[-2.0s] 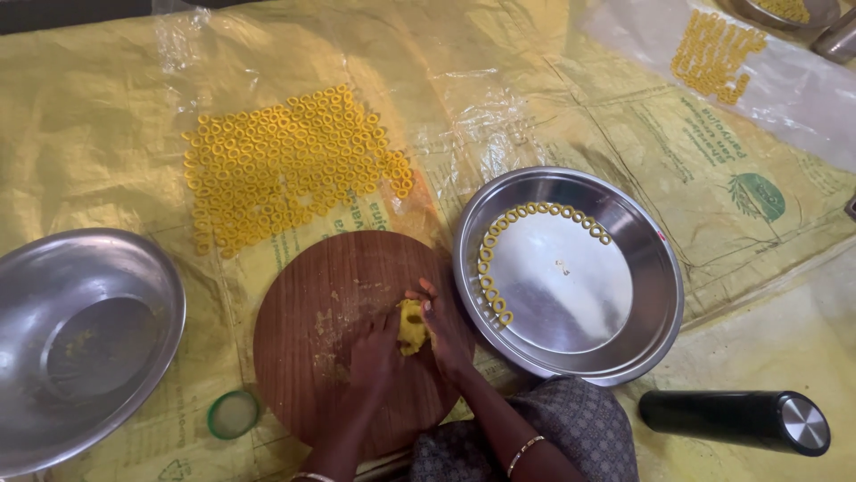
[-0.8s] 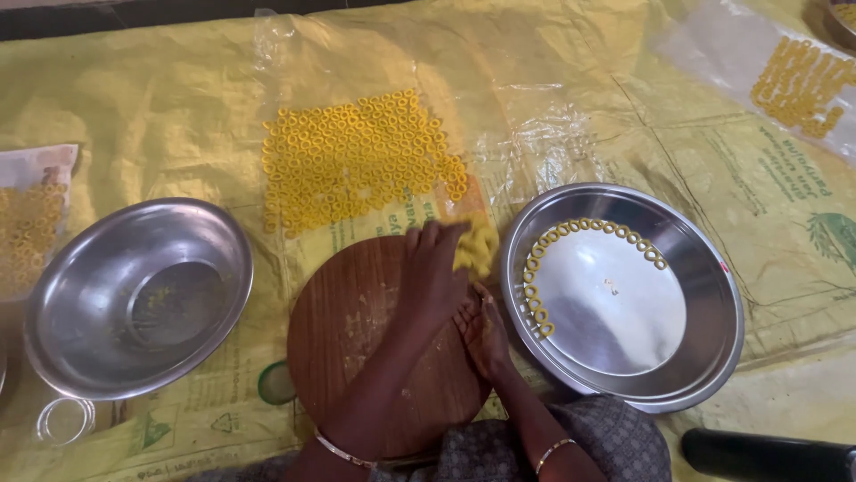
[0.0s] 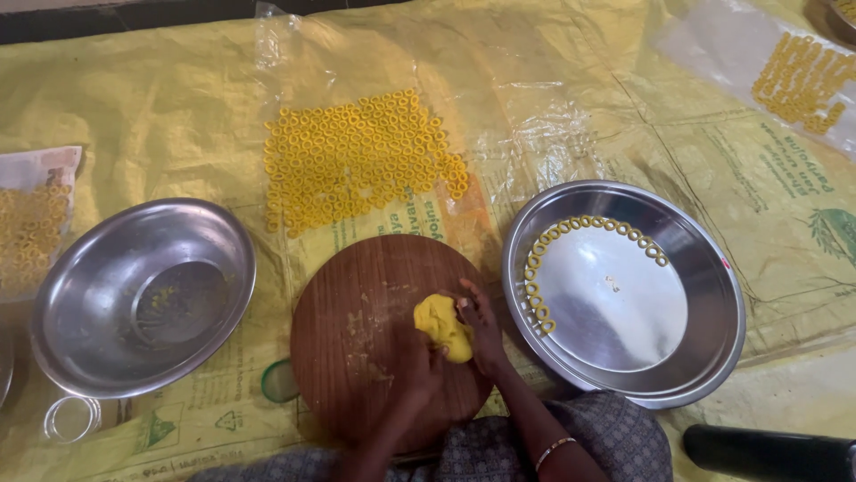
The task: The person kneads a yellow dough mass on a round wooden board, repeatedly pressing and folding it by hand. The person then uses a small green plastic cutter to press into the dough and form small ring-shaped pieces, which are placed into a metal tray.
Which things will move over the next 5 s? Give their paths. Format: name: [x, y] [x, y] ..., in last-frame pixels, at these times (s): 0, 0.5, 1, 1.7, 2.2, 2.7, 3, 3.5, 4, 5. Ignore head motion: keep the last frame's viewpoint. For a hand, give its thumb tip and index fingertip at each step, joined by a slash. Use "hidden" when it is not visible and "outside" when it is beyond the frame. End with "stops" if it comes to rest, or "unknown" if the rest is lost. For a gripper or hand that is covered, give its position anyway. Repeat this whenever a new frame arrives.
yellow dough lump: [443, 327] [438, 328] [445, 320] [450, 318] [445, 326] [454, 325] [452, 322] [418, 314] [417, 293] [409, 262]
left hand: [446, 343]/[429, 331] [449, 311]/[436, 297] [444, 297]/[442, 282] [450, 306]/[447, 289] [460, 321]/[439, 285] [459, 332]/[450, 290] [457, 312]/[448, 283] [365, 353]/[366, 309] stops
right hand: [469, 297]/[464, 280] [431, 346]/[451, 310] [426, 347]/[457, 296] [429, 346]/[467, 297] [439, 347]/[462, 295] [466, 306]/[466, 285] [469, 308]/[467, 288] [399, 333]/[411, 299] [404, 288]/[417, 281] [377, 223]/[379, 195]

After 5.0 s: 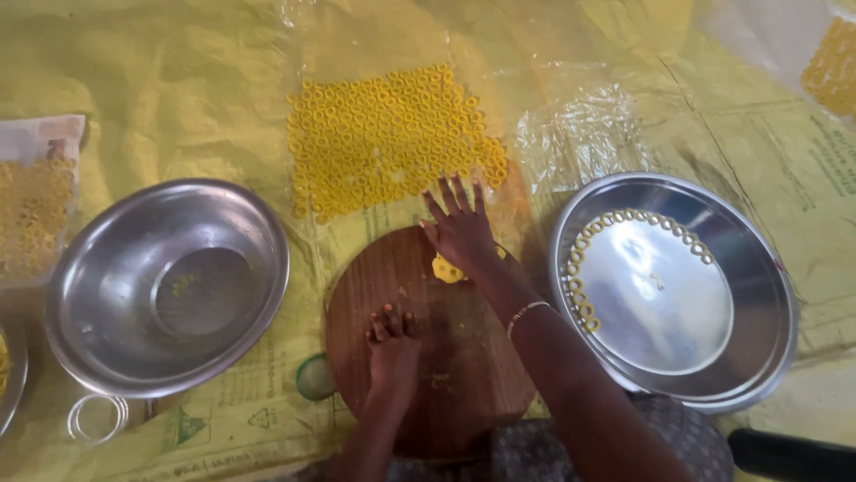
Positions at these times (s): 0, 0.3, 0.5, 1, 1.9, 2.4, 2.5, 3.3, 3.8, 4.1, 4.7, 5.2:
yellow dough lump: [457, 265] [473, 328] [496, 357] [451, 273] [480, 346] [491, 345] [492, 347] [475, 335] [484, 343] [477, 337] [475, 339] [467, 341]
left hand: [399, 357]/[404, 313] [395, 361]/[405, 316] [396, 354]/[404, 314] [401, 342]/[402, 315] [443, 348]/[436, 320] [475, 358]/[475, 356] [476, 357]/[474, 353] [503, 407]/[497, 397] [492, 424]/[501, 404] [494, 425]/[480, 422] [473, 417]/[465, 410] [488, 422]/[467, 412]
right hand: [424, 222]/[426, 192] [459, 354]/[459, 309] [492, 432]/[488, 376] [419, 242]/[420, 208] [535, 344]/[527, 330] [495, 356]/[505, 330] [496, 361]/[513, 332] [473, 328]/[467, 302] [488, 339]/[485, 299] [471, 356]/[479, 308] [473, 334]/[468, 299] [474, 353]/[465, 308]

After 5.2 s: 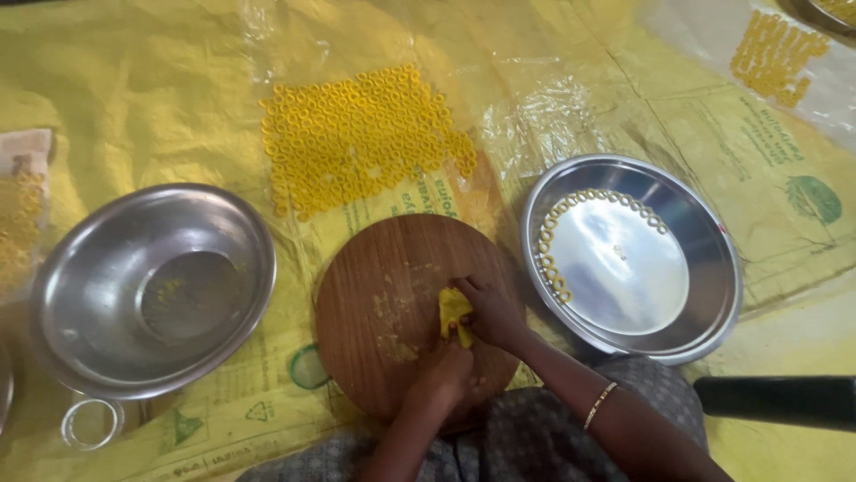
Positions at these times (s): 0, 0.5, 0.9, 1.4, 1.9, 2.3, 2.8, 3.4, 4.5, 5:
yellow dough lump: [455, 313] [462, 317] [444, 302] [466, 316] [509, 275] [477, 326] [480, 323] [495, 321] stops
round wooden board: [420, 323] [420, 323] [420, 323] [420, 323] [420, 323] [420, 323] [427, 319] [421, 318] [438, 317] [442, 313]
left hand: [480, 383]/[460, 377] [445, 339]/[450, 312] [400, 337]/[384, 294] [400, 355]/[383, 303] [380, 316]/[335, 290] [384, 323]/[344, 290] [390, 326]/[352, 286] [388, 333]/[331, 291] [398, 344]/[343, 300] [431, 373]/[399, 308]
right hand: [463, 322]/[451, 281] [460, 322]/[457, 275] [446, 306]/[441, 273] [468, 309]/[470, 286] [521, 291]/[521, 259] [494, 371]/[476, 352] [480, 341]/[475, 330] [519, 323]/[520, 299] [525, 331]/[523, 308] [481, 307]/[487, 275]

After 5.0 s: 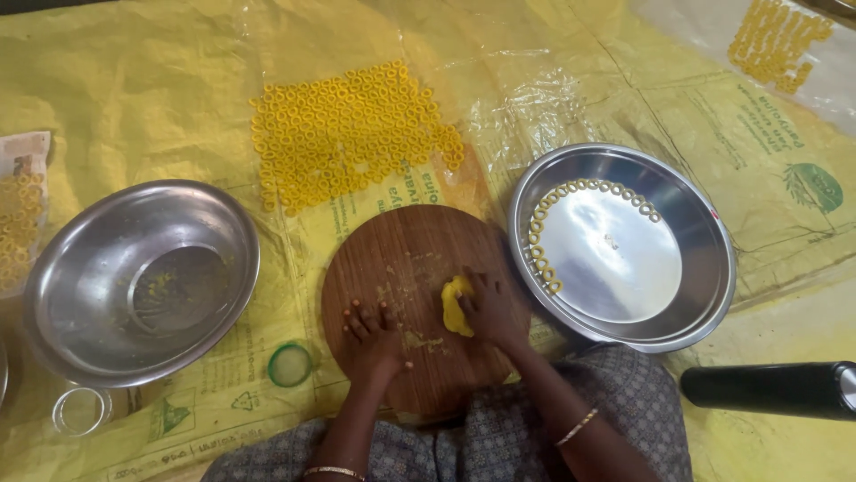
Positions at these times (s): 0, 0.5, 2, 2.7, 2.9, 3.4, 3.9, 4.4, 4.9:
yellow dough lump: [459, 305] [438, 313] [418, 291] [419, 300] [410, 291] [411, 301] [406, 290] [444, 299] [436, 302]
left hand: [410, 364]/[380, 301] [419, 360]/[384, 306] [411, 326]/[364, 294] [412, 339]/[389, 312] [408, 316]/[361, 300] [413, 349]/[380, 303] [414, 342]/[380, 303] [413, 349]/[378, 298] [421, 343]/[377, 299]
right hand: [460, 299]/[466, 268] [440, 298]/[454, 281] [420, 302]/[421, 269] [434, 329]/[425, 277] [425, 316]/[411, 276] [420, 307]/[419, 276] [426, 301]/[419, 273] [451, 304]/[452, 272] [466, 329]/[457, 313]

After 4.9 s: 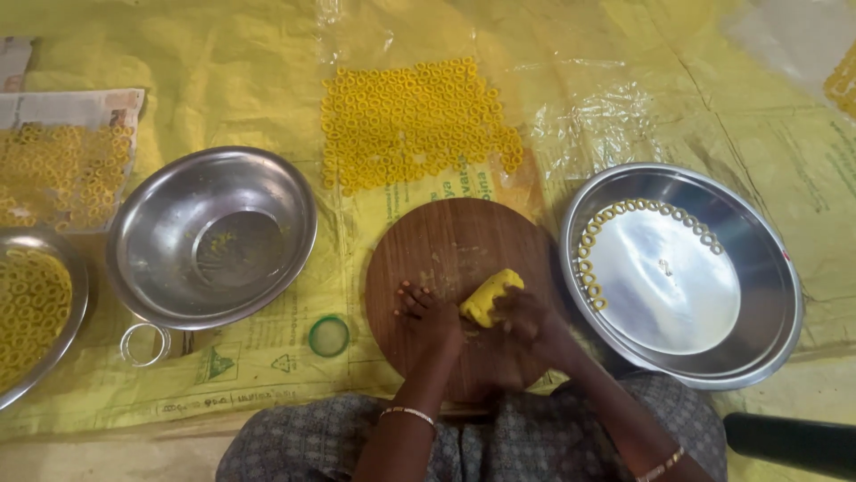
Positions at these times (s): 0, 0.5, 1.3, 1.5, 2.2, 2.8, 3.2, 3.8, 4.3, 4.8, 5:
yellow dough lump: [491, 297] [495, 306] [496, 297] [498, 302] [485, 285] [479, 295] [476, 285] [507, 277] [492, 297] [488, 281] [493, 290]
left hand: [458, 337]/[421, 287] [452, 325]/[420, 287] [466, 327]/[423, 292] [455, 320]/[421, 286] [460, 332]/[421, 286] [455, 333]/[422, 285] [447, 330]/[420, 289] [455, 327]/[421, 285] [463, 330]/[421, 288] [458, 313]/[410, 282] [461, 326]/[414, 284]
right hand: [508, 330]/[501, 313] [497, 295]/[502, 270] [498, 276]/[489, 258] [495, 301]/[491, 266] [484, 275]/[481, 251] [487, 313]/[476, 272] [476, 292]/[479, 263] [532, 332]/[492, 309] [500, 282]/[506, 268] [490, 260]/[495, 239] [494, 267]/[495, 247]

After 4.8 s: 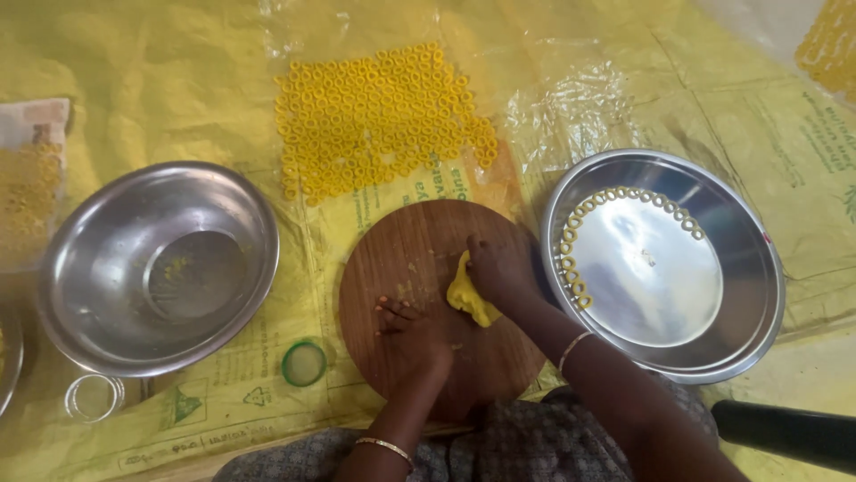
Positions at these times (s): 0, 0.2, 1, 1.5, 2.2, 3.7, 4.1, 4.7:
yellow dough lump: [469, 291] [475, 298] [456, 283] [454, 287] [469, 297] [475, 324] [473, 300] [504, 291]
left hand: [441, 325]/[387, 297] [444, 339]/[391, 300] [440, 335]/[396, 299] [443, 323]/[396, 299] [432, 342]/[394, 299] [437, 323]/[400, 300] [428, 322]/[400, 296] [448, 328]/[394, 297]
right hand: [470, 268]/[473, 245] [475, 275]/[475, 253] [455, 273]/[457, 245] [454, 308]/[466, 268] [476, 313]/[476, 274] [471, 298]/[460, 279] [453, 315]/[450, 289] [492, 263]/[501, 243]

